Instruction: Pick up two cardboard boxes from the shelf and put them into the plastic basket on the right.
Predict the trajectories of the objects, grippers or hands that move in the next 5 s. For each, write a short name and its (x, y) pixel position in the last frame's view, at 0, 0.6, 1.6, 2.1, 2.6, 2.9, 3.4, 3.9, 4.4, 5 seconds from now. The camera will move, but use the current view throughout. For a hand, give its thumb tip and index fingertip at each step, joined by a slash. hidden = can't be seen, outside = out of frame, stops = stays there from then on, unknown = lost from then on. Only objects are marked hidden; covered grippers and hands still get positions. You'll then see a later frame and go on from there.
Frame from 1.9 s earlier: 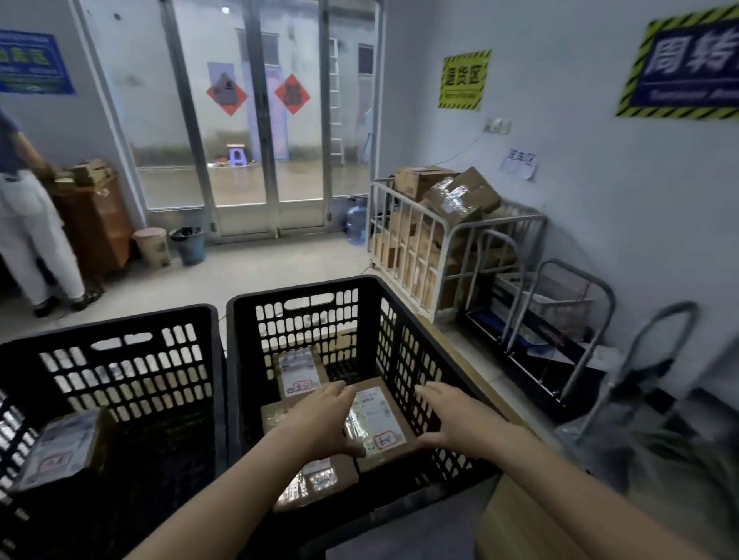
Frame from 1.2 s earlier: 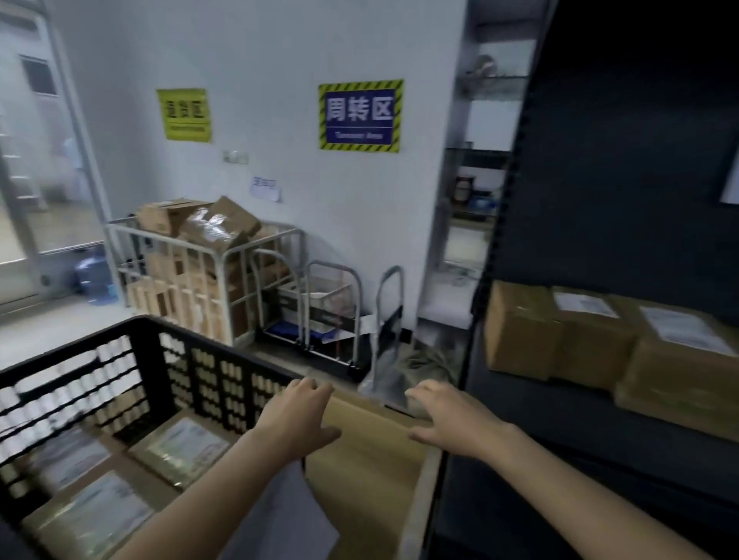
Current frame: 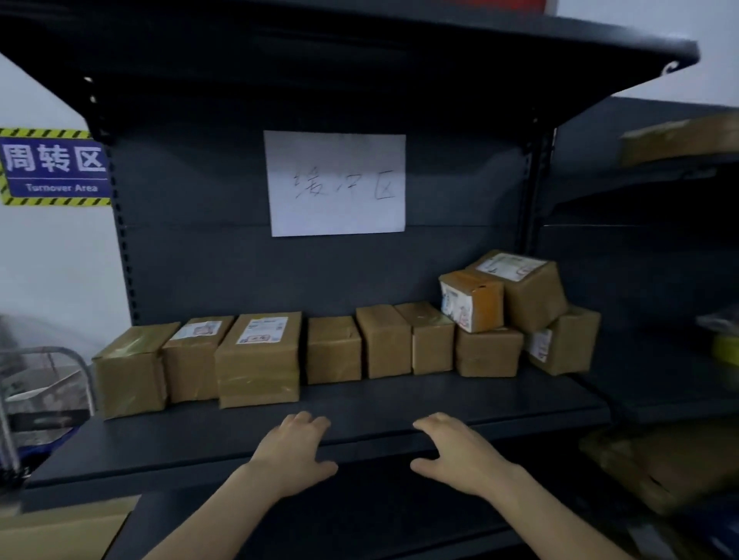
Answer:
small orange-taped cardboard box: (471, 299) (471, 299) (476, 297) (481, 296) (445, 273) (375, 281) (376, 301) (366, 302) (379, 301) (387, 299)
long brown box with blue-cornered label: (523, 288) (523, 288) (523, 280) (517, 278) (477, 274) (431, 286) (429, 287) (433, 288) (427, 291) (437, 292)
left hand: (342, 459)/(334, 411) (425, 389)/(416, 363) (487, 308)/(459, 291) (494, 308)/(467, 294) (439, 257)/(425, 256) (390, 271)/(359, 269) (387, 302)/(343, 277) (374, 303)/(324, 293) (370, 287)/(351, 293) (386, 313)/(363, 294)
right hand: (406, 457)/(408, 411) (485, 393)/(492, 364) (533, 292)/(551, 264) (510, 296)/(538, 256) (468, 283)/(501, 254) (426, 289)/(458, 261) (422, 291)/(461, 255) (430, 299)/(476, 261) (429, 309)/(441, 286) (440, 333)/(454, 298)

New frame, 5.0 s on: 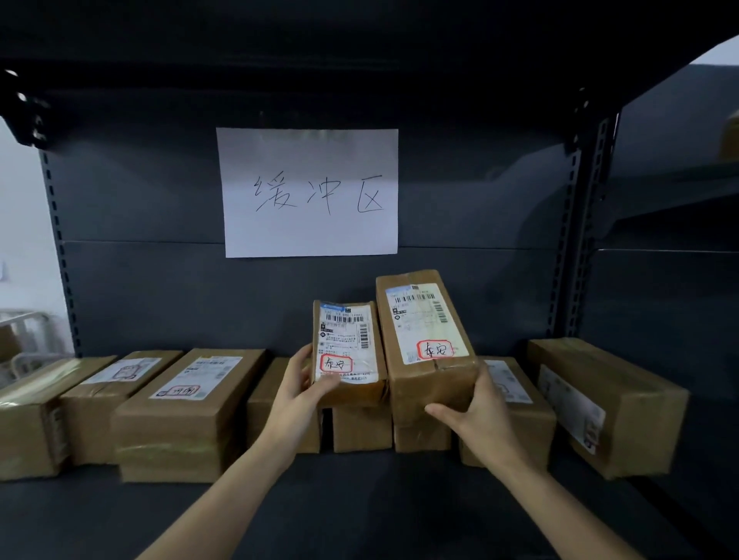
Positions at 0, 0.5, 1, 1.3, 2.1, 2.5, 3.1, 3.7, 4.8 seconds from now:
small orange-taped cardboard box: (348, 352) (344, 374) (316, 409) (235, 427) outside hidden hidden hidden outside
long brown box with blue-cornered label: (425, 344) (425, 364) (402, 387) (340, 393) outside hidden outside outside outside
left hand: (343, 373)/(321, 341) (343, 419)/(316, 369) (317, 471)/(283, 404) (230, 497)/(202, 427) unknown
right hand: (423, 408)/(450, 354) (425, 442)/(457, 377) (405, 478)/(430, 403) (340, 490)/(371, 406) outside unknown

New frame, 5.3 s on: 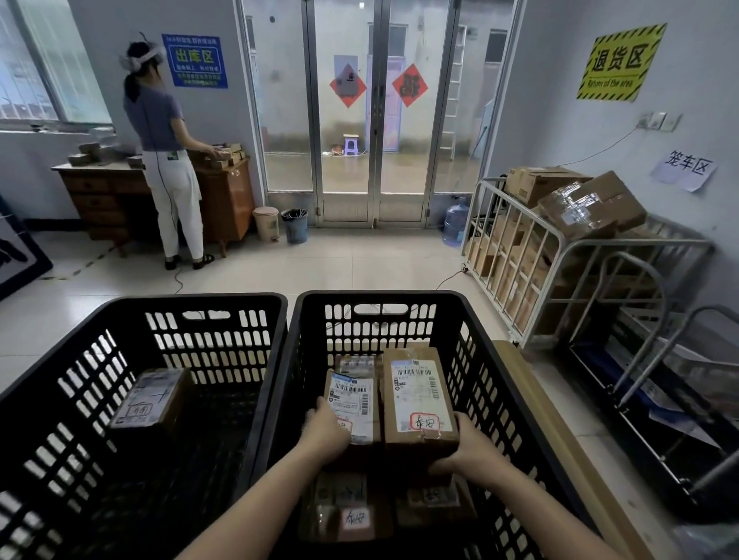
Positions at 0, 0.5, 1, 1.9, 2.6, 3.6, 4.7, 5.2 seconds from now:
small orange-taped cardboard box: (351, 412) (346, 408) (356, 410) (352, 421) (352, 424) (353, 428) (356, 420) (349, 395)
long brown box with blue-cornered label: (417, 403) (423, 400) (424, 397) (404, 344) (401, 366) (409, 395) (411, 371) (412, 371)
left hand: (345, 431)/(327, 403) (395, 418)/(409, 411) (360, 393)/(367, 386) (350, 434)/(344, 396) (342, 439)/(342, 399) (343, 436)/(346, 397) (369, 439)/(342, 377) (347, 433)/(331, 392)
right hand: (431, 476)/(441, 419) (417, 412)/(443, 398) (405, 411)/(451, 372) (401, 360)/(396, 309) (407, 380)/(396, 335) (423, 409)/(406, 358) (403, 396)/(407, 373) (355, 439)/(350, 406)

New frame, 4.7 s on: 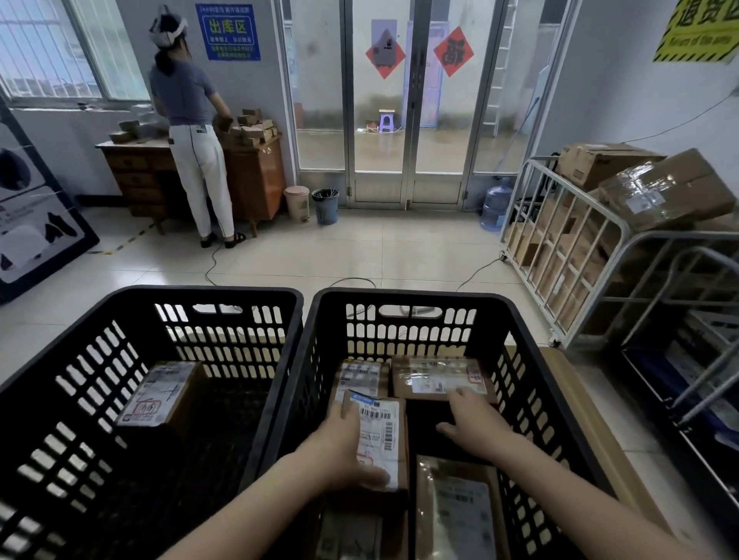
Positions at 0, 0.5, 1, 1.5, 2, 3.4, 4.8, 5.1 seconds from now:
small orange-taped cardboard box: (376, 445) (369, 414) (361, 374) (364, 369) (365, 370) (365, 370) hidden hidden
left hand: (390, 477)/(362, 394) (364, 465)/(349, 410) (349, 395)/(334, 353) (344, 395)/(337, 347) (353, 430)/(347, 356) outside unknown
right hand: (433, 421)/(439, 391) (373, 476)/(369, 432) (374, 414)/(380, 356) (384, 400)/(389, 349) (400, 423)/(415, 359) unknown

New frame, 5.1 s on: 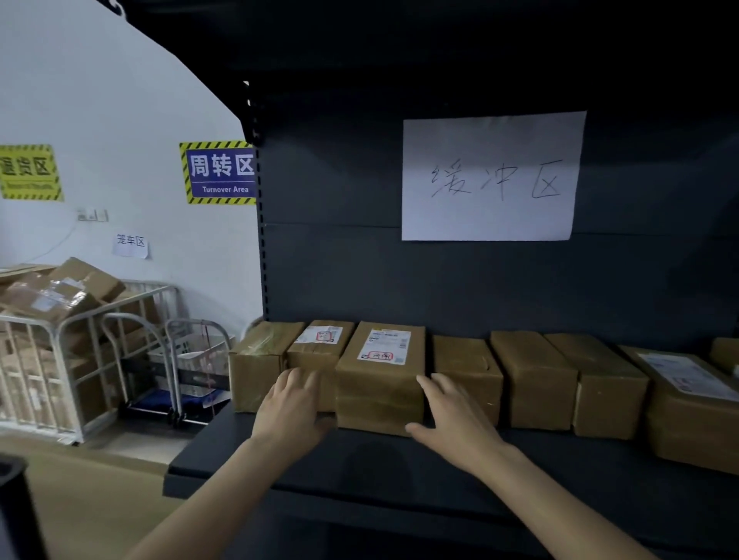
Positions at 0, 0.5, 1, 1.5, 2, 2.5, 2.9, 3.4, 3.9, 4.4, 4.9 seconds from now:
brown box with large yellow-cornered label: (261, 364) (266, 365) (250, 370) (237, 379) (233, 387) (224, 383) stops
brown box with small label and punctured side: (319, 358) (319, 358) (319, 358) (319, 358) (319, 358) (319, 358) (319, 358) (319, 358) (319, 358) (321, 357) (321, 342)
left hand: (337, 409)/(322, 367) (292, 355)/(241, 325) (254, 350)/(220, 359) (194, 388)/(203, 390) (209, 428)/(214, 400) (230, 426)/(199, 400) (309, 416)/(286, 381) (351, 404)/(331, 372) (338, 362)/(309, 329) (338, 350)/(297, 327) (336, 342)/(309, 316)
right hand: (402, 419)/(415, 366) (339, 374)/(354, 333) (309, 369)/(321, 332) (250, 408)/(255, 399) (255, 432)/(259, 397) (285, 412)/(307, 365) (341, 406)/(361, 359) (412, 406)/(431, 365) (411, 387)/(428, 349) (392, 359)/(406, 323) (391, 381)/(397, 347)

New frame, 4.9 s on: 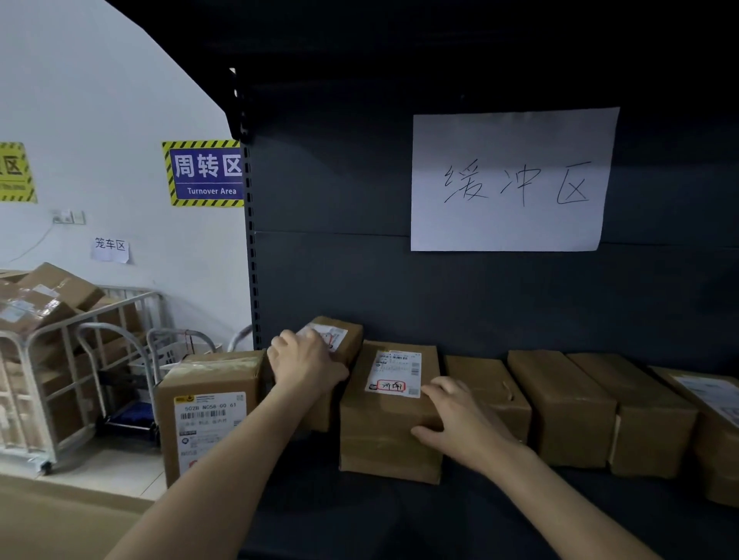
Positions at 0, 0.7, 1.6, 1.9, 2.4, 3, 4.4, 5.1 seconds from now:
brown box with small label and punctured side: (321, 369) (324, 425) (319, 498) (329, 495) (376, 415) (394, 342) stops
small brown box with torn tape: (492, 396) (492, 396) (492, 396) (492, 396) (492, 396) (492, 396) (499, 440) (515, 456)
left hand: (339, 369)/(307, 338) (315, 494)/(299, 373) (302, 522)/(279, 415) (282, 480)/(284, 453) (317, 394)/(315, 378) (363, 352)/(350, 317) (553, 483)/(529, 410) (512, 494)/(493, 486)
right hand: (407, 420)/(411, 376) (407, 434)/(411, 379) (375, 520)/(372, 473) (372, 513)/(371, 475) (431, 427)/(432, 415) (432, 351)/(442, 337) (544, 481)/(543, 440) (540, 460)/(544, 400)

